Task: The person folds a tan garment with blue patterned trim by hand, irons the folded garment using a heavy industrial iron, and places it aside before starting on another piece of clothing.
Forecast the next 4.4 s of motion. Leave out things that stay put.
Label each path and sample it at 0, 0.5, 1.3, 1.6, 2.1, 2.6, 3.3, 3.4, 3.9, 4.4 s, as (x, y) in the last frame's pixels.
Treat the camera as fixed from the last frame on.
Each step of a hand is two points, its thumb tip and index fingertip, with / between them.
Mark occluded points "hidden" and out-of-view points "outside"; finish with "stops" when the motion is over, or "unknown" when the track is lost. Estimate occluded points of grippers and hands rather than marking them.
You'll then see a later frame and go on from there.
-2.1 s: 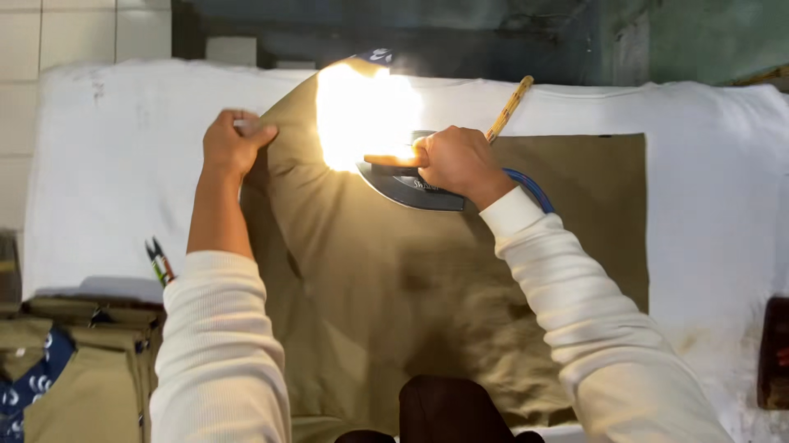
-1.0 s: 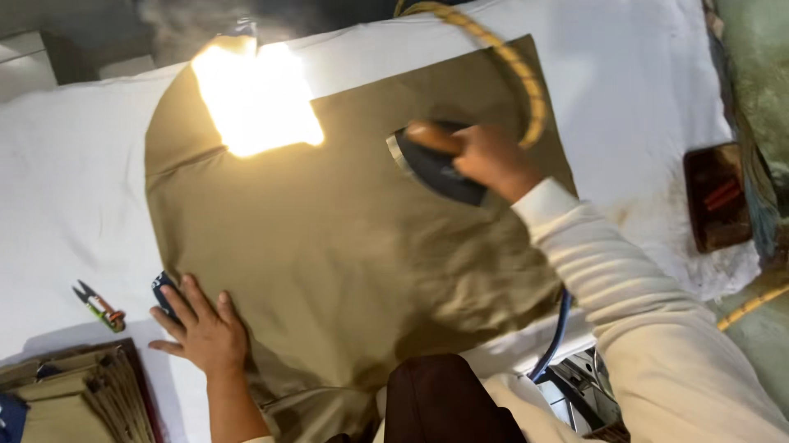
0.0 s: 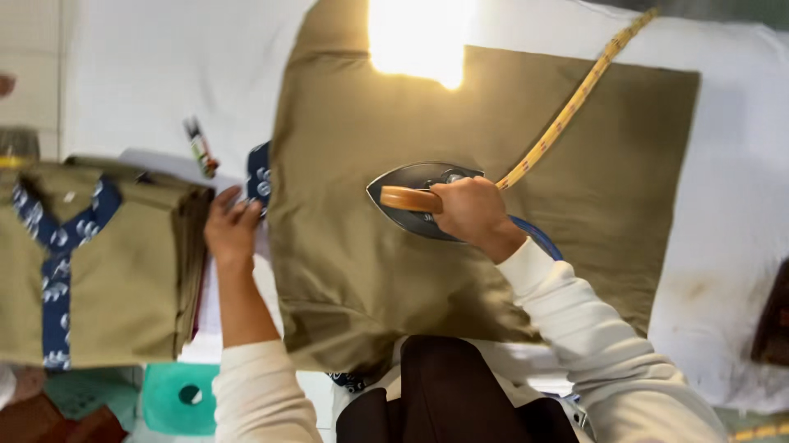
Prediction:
tan shirt with blue patterned trim: (462, 197) (444, 186) (444, 203) (448, 215) (448, 222) (450, 190) (461, 210) (461, 210) (476, 210) (443, 210)
black industrial iron with wooden handle: (422, 199) (268, 158) (661, 297) (590, 282) (321, 266) (403, 259) (680, 269) (681, 252) (625, 295) (565, 356)
left hand: (255, 203)/(233, 190) (235, 235)/(227, 228) (267, 223)/(258, 218) (264, 240)/(263, 232) (283, 314)/(277, 308) (289, 351)/(284, 350) (506, 347)/(523, 336) (537, 374)/(549, 352) (525, 378)/(538, 355) (389, 348)/(408, 332)
right hand: (435, 212)/(446, 209) (280, 150)/(294, 151) (670, 304)/(685, 300) (611, 296)/(619, 274) (340, 276)/(343, 278) (414, 279)/(409, 290) (696, 275)/(691, 274) (703, 255)/(698, 259) (633, 294)/(634, 287) (569, 371)/(576, 368)

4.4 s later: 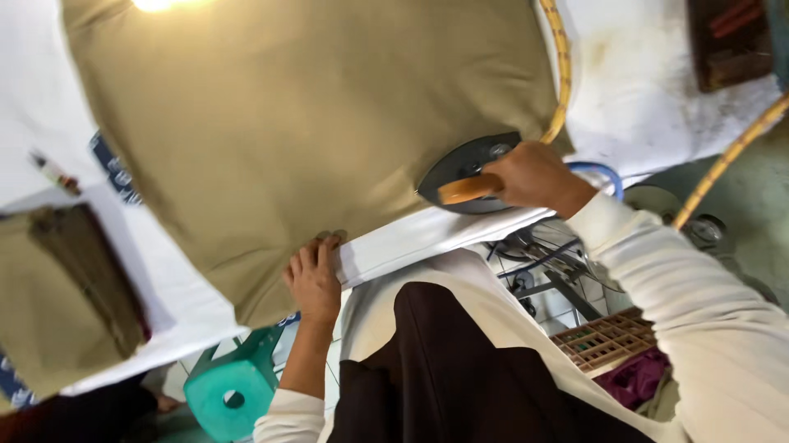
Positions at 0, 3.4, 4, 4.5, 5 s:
tan shirt with blue patterned trim: (314, 111) (314, 92) stops
black industrial iron with wooden handle: (475, 176) (739, 5) stops
left hand: (329, 261)/(336, 238) (257, 284)/(255, 281) (241, 296)/(210, 308) unknown
right hand: (491, 189)/(497, 183) (524, 76)/(533, 37) (567, 42)/(569, 39) (566, 9)/(562, 3) (585, 128)/(586, 130)

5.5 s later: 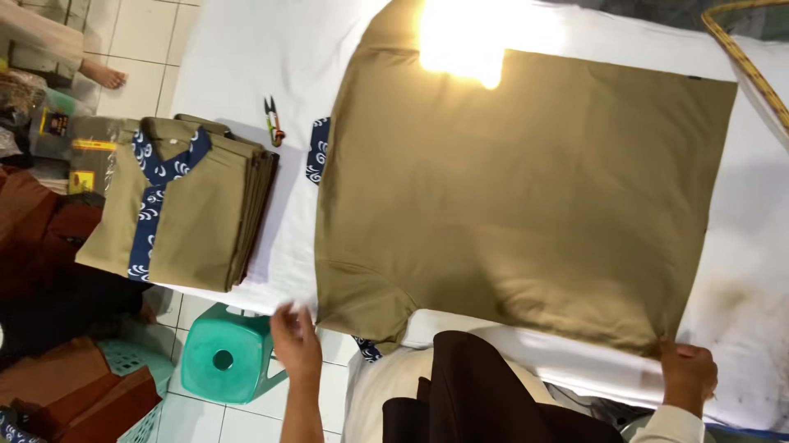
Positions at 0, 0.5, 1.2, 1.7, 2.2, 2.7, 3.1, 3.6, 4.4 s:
tan shirt with blue patterned trim: (505, 191) (507, 186) (599, 168) (562, 167) (569, 175) (536, 168) (526, 165) (527, 166) (506, 174)
green and orange thread snips: (272, 122) (274, 116) (687, 255) (678, 271) (653, 273) (668, 246) (659, 239) (653, 242) (598, 233)
left hand: (303, 302)/(290, 299) (296, 139)/(282, 111) (666, 254)/(700, 226) (681, 206)/(712, 214) (679, 229)/(707, 222) (673, 219)/(674, 214) (672, 207)/(671, 208) (679, 205)/(682, 209) (661, 207)/(662, 203)
right hand: (660, 334)/(672, 347) (674, 332)/(691, 329) (686, 249)/(682, 244) (675, 271)/(686, 274) (665, 276)/(669, 273) (683, 250)/(695, 250) (678, 238)/(685, 237) (682, 243)/(690, 242) (652, 243)/(649, 231)

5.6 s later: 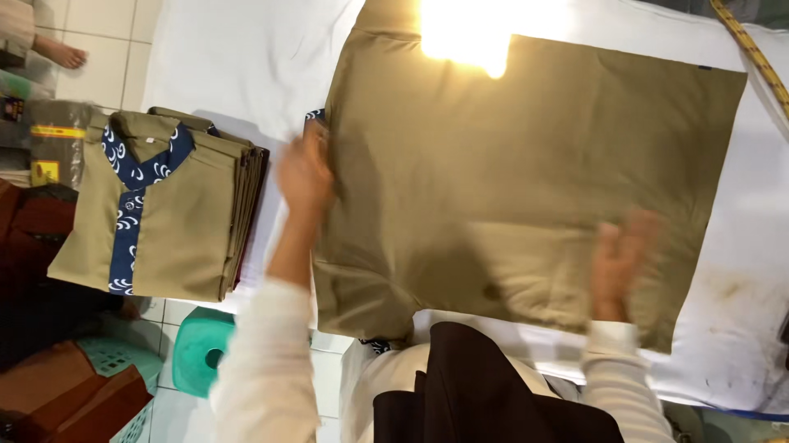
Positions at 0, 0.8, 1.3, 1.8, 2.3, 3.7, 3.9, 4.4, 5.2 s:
tan shirt with blue patterned trim: (512, 185) (512, 185) (512, 197) (509, 176) (512, 144) (526, 159) stops
left hand: (325, 147)/(326, 140) (347, 222)/(301, 201) (341, 352)/(318, 338) (262, 228)/(268, 229) (351, 141)/(348, 134) (573, 275)/(587, 234) (572, 274)/(586, 233) (576, 274)/(590, 234) (610, 278)/(628, 242)
right hand: (596, 233)/(622, 211) (658, 292)/(697, 289) (653, 333)/(664, 336) (731, 303)/(729, 302) (712, 247)/(704, 243) (611, 304)/(611, 306) (617, 429)/(629, 434) (613, 233)/(619, 231) (656, 274)/(695, 258)

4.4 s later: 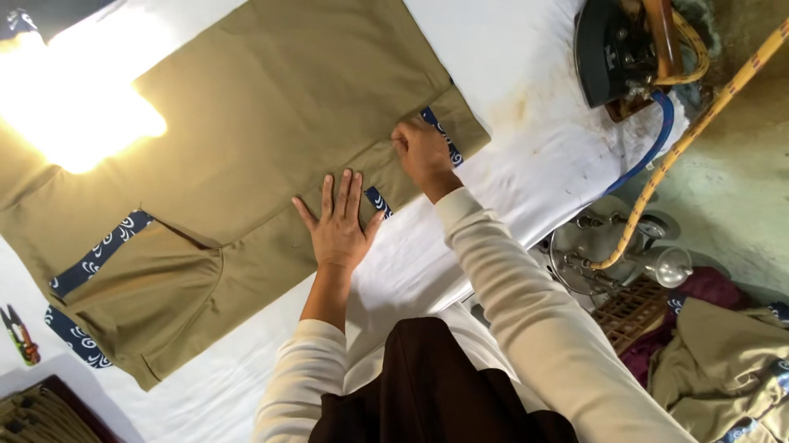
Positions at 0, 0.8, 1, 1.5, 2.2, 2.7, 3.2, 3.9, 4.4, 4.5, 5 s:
tan shirt with blue patterned trim: (247, 172) (247, 172) (247, 172) (247, 172) (206, 194) (213, 175) (233, 161) (180, 189) (212, 176) (202, 184) (199, 177)
left hand: (381, 212)/(357, 173) (412, 187)/(395, 148) (408, 188)/(391, 146) (280, 268)/(239, 250) (150, 365)/(132, 371) (159, 358)/(145, 365) (194, 274)/(158, 259) (63, 301)/(106, 295) (107, 280)/(113, 285) (110, 276)/(116, 283) (119, 294)/(98, 285)
right hand: (392, 142)/(394, 136) (438, 153)/(450, 114) (432, 154)/(441, 111) (354, 187)/(348, 174) (222, 242)/(237, 246) (164, 174)/(164, 164) (161, 188)/(145, 160) (206, 273)/(194, 276) (216, 208)/(239, 212) (190, 223)/(207, 225) (168, 266)/(153, 254)

